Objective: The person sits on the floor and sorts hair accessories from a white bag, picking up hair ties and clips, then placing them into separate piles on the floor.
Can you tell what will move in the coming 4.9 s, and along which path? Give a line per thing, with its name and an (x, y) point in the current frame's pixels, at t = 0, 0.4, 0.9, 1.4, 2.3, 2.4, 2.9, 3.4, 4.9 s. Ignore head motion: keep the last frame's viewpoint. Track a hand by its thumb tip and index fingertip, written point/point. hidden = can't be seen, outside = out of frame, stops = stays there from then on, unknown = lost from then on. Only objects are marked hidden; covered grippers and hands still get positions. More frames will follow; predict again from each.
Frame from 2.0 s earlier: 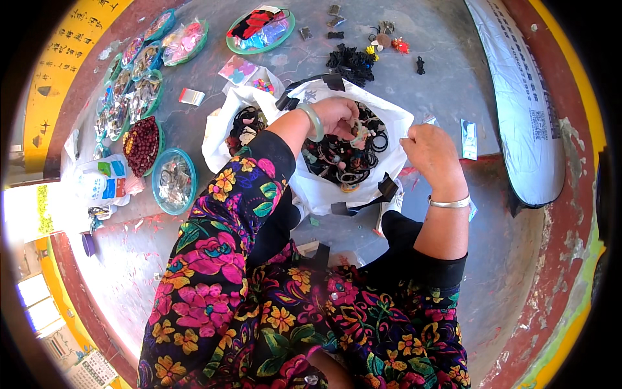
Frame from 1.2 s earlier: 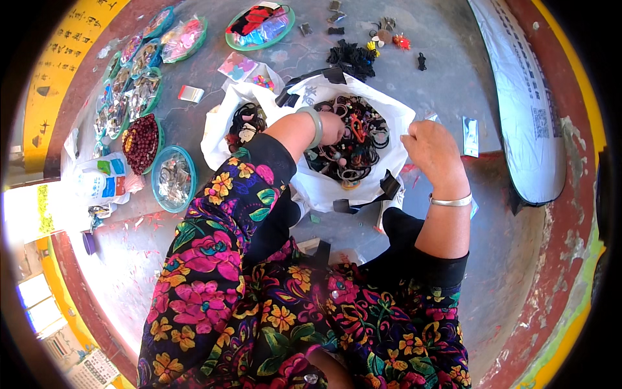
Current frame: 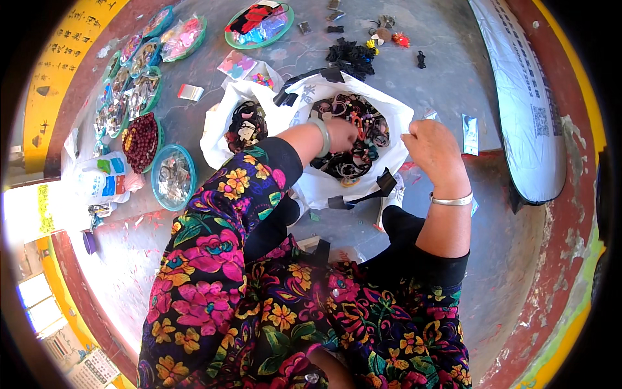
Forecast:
left hand: (346, 146)/(351, 141) (339, 167)/(355, 158) (350, 133)/(358, 123) (350, 120)/(364, 115) (357, 124)/(364, 122) (341, 120)/(345, 116) (371, 151)/(380, 142) (356, 125)/(359, 125) (364, 100)/(364, 110)
right hand: (408, 136)/(413, 138) (408, 136)/(413, 138) (407, 136)/(415, 140) (405, 134)/(413, 139) (410, 137)/(416, 140) (414, 139)/(420, 142) (417, 143)/(427, 147) (411, 140)/(416, 142) (404, 137)/(410, 139)

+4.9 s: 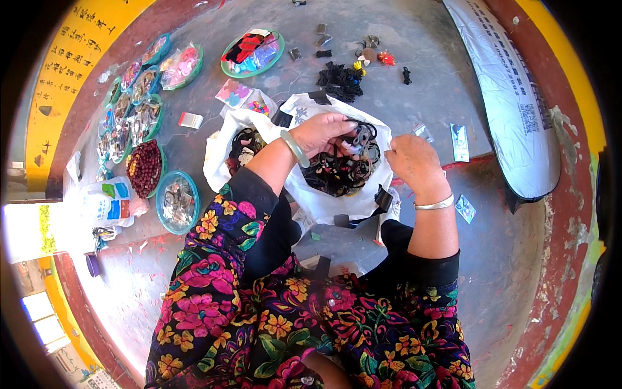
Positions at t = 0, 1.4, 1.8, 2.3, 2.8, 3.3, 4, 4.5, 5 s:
black hair tie with pale pink ornament: (360, 138) (349, 135) (350, 130) (361, 140) (368, 129) (263, 121) hidden hidden hidden
left hand: (352, 121)/(353, 130) (343, 108)/(342, 125) (337, 101)/(343, 116) (347, 111)/(354, 130) (346, 115)/(355, 110) (260, 133)/(264, 119) (214, 129)/(211, 122) (339, 155)/(344, 150) (344, 183)/(351, 173)
right hand: (392, 152)/(398, 153) (398, 141)/(392, 138) (371, 148)/(373, 146) (379, 133)/(375, 147) (392, 118)/(384, 136) (389, 132)/(407, 127) (380, 155)/(396, 160) (389, 147)/(397, 149) (385, 147)/(392, 149)

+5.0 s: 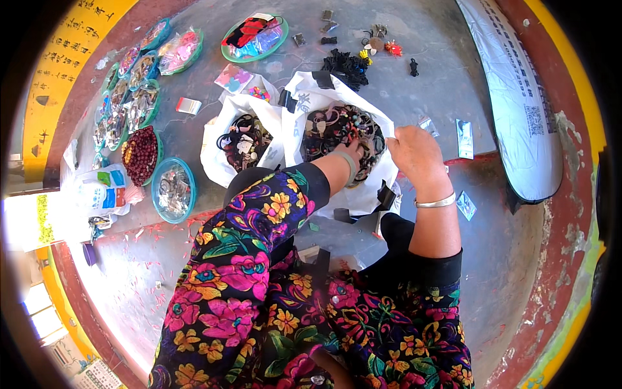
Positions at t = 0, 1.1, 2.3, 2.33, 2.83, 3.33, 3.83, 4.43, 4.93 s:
black hair tie with mint bow and bead: hidden hidden hidden hidden hidden hidden (310, 136) (228, 141) (215, 136)
left hand: (345, 174)/(353, 164) (330, 120)/(336, 122) (339, 130)/(351, 118) (337, 128)/(351, 115) (336, 110)/(346, 108) (335, 102)/(341, 100) (290, 86)/(282, 97) (202, 106)/(201, 108) (191, 118)/(196, 111)

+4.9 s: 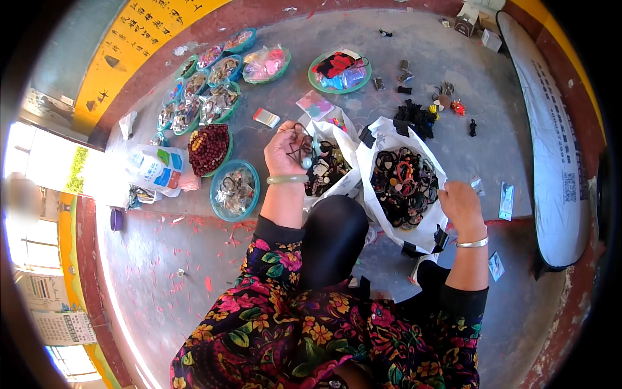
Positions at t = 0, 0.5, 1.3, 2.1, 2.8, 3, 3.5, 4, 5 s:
black hair tie with mint bow and bead: (304, 153) (318, 138) hidden hidden hidden hidden hidden hidden hidden
left hand: (287, 130)/(292, 125) (285, 130)/(294, 122) (310, 122)/(317, 118) (382, 237)/(383, 236) (396, 213)/(403, 204) (399, 201)/(410, 189) (396, 159)/(403, 148) (390, 160)/(396, 155) (381, 217)/(383, 214)

